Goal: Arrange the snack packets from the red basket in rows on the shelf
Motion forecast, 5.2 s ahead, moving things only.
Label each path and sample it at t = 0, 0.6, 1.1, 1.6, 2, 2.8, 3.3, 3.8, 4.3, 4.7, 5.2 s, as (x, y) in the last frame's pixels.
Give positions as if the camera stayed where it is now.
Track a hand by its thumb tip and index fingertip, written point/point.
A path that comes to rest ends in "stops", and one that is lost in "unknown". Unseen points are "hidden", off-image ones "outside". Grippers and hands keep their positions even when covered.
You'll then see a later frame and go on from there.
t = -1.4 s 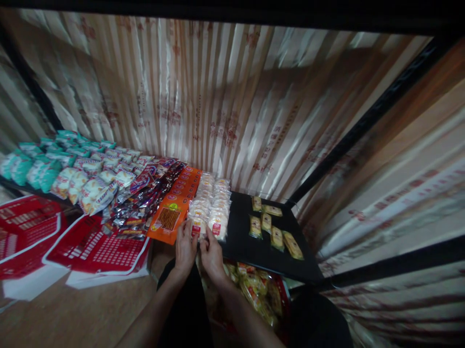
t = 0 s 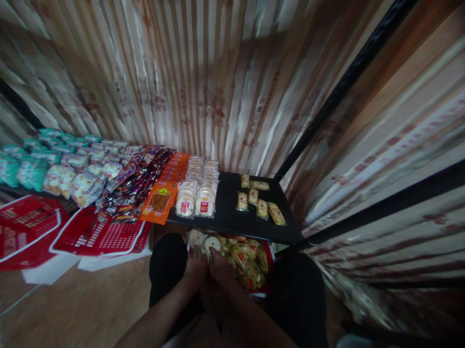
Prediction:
white round rice cracker packet with red label: (212, 246) (214, 247) (218, 261) (223, 251) (217, 247) (207, 209) stops
white round rice cracker packet with red label: (196, 238) (196, 238) (196, 238) (196, 238) (196, 238) (196, 238) (196, 238) (196, 238) (205, 240) (214, 249) (227, 257)
left hand: (205, 266)/(205, 256) (209, 259)/(210, 262) (219, 254)/(214, 246) (223, 261)/(218, 254) (208, 250)/(212, 244) (199, 222)/(205, 211) (199, 225)/(203, 215) (195, 247)/(200, 238) (196, 244)/(201, 239) (209, 250)/(211, 251) (214, 245)/(212, 243)
right hand: (213, 258)/(208, 249) (219, 258)/(213, 252) (223, 254)/(224, 252) (232, 254)/(233, 256) (226, 247)/(229, 234) (212, 214)/(211, 213) (212, 215)/(215, 207) (207, 247)/(204, 244) (204, 244)/(202, 239) (215, 248)/(212, 242) (221, 247)/(223, 247)

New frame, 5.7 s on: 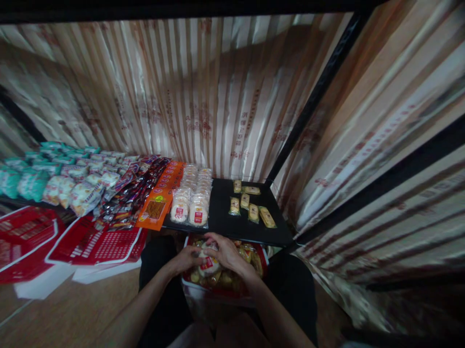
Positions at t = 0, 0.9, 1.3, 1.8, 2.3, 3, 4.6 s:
white round rice cracker packet with red label: (208, 261) (191, 217) (193, 212) (195, 207) (196, 205) (197, 204) (198, 210)
left hand: (209, 261)/(208, 261) (195, 225)/(180, 207) (197, 223)/(184, 208) (197, 219)/(187, 206) (197, 215)/(187, 204) (196, 215)/(187, 204) (204, 254)/(208, 246)
right hand: (207, 251)/(204, 237) (202, 218)/(202, 218) (201, 221)/(209, 206) (202, 223)/(200, 212) (204, 219)/(202, 209) (203, 216)/(202, 206) unknown

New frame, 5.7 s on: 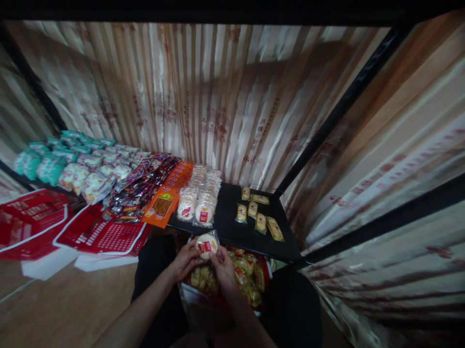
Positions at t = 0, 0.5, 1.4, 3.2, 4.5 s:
white round rice cracker packet with red label: (206, 246) (200, 228) (203, 216) stops
left hand: (204, 252)/(205, 242) (193, 235)/(190, 220) (201, 226)/(199, 219) (214, 255)/(216, 250) (198, 263)/(194, 247)
right hand: (210, 253)/(212, 246) (208, 231)/(208, 219) (211, 220)/(213, 208) unknown

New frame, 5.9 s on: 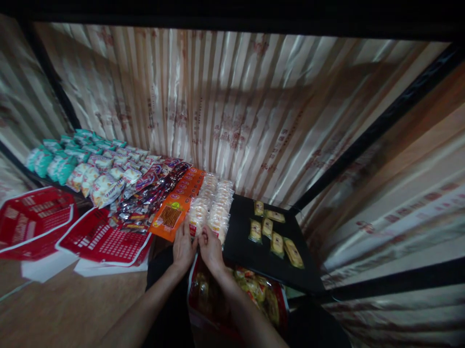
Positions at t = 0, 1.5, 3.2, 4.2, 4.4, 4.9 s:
white round rice cracker packet with red label: (195, 225) (198, 215) (196, 223) stops
left hand: (196, 236)/(190, 218) (202, 217)/(194, 205) (216, 224)/(215, 209) stops
right hand: (201, 235)/(198, 227) (214, 230)/(230, 218) (235, 204)/(231, 200) (238, 183)/(225, 184) (237, 180)/(225, 181) (243, 212)/(234, 206)

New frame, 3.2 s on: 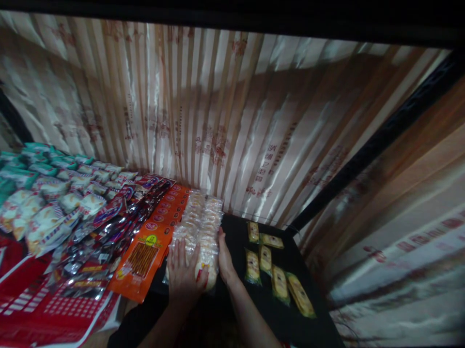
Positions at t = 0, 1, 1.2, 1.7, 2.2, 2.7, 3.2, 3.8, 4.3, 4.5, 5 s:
left hand: (201, 265)/(199, 245) (201, 265)/(199, 243) (202, 265)/(199, 243) (203, 267)/(198, 245) (200, 262)/(194, 240) (201, 262)/(194, 242) (201, 260)/(195, 241) (201, 265)/(193, 243) (222, 292)/(229, 280) (216, 286)/(224, 274) (200, 292)/(186, 270)
right hand: (224, 235)/(219, 226) (226, 204)/(212, 204) (225, 201)/(212, 201) (234, 244)/(223, 234) (229, 238)/(224, 230) (227, 213)/(220, 209) (222, 205)/(212, 204) (230, 266)/(226, 253) (233, 296)/(229, 281) (234, 298)/(229, 285) (246, 327)/(237, 312)

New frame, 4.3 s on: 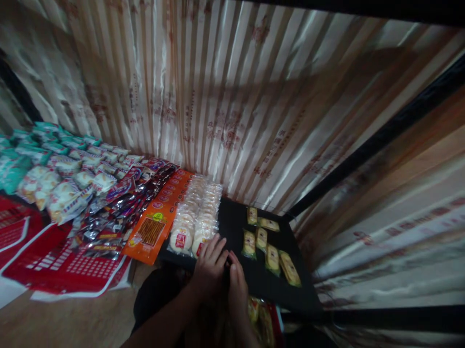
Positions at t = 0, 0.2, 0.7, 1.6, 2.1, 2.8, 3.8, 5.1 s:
small yellow snack packet with red label: hidden hidden hidden hidden (218, 317) (235, 305) (241, 232) (226, 195)
left hand: (223, 261)/(230, 252) (217, 256)/(225, 248) (204, 259)/(192, 241) (213, 340)/(217, 327) (217, 324)/(222, 311) (228, 306)/(239, 297) (242, 237)/(238, 229) unknown
right hand: (232, 265)/(229, 254) (233, 267)/(229, 257) (242, 287)/(235, 277) (225, 336)/(219, 328) (229, 326)/(221, 308) (246, 315)/(240, 288) (243, 239)/(243, 228) (229, 202)/(227, 198)

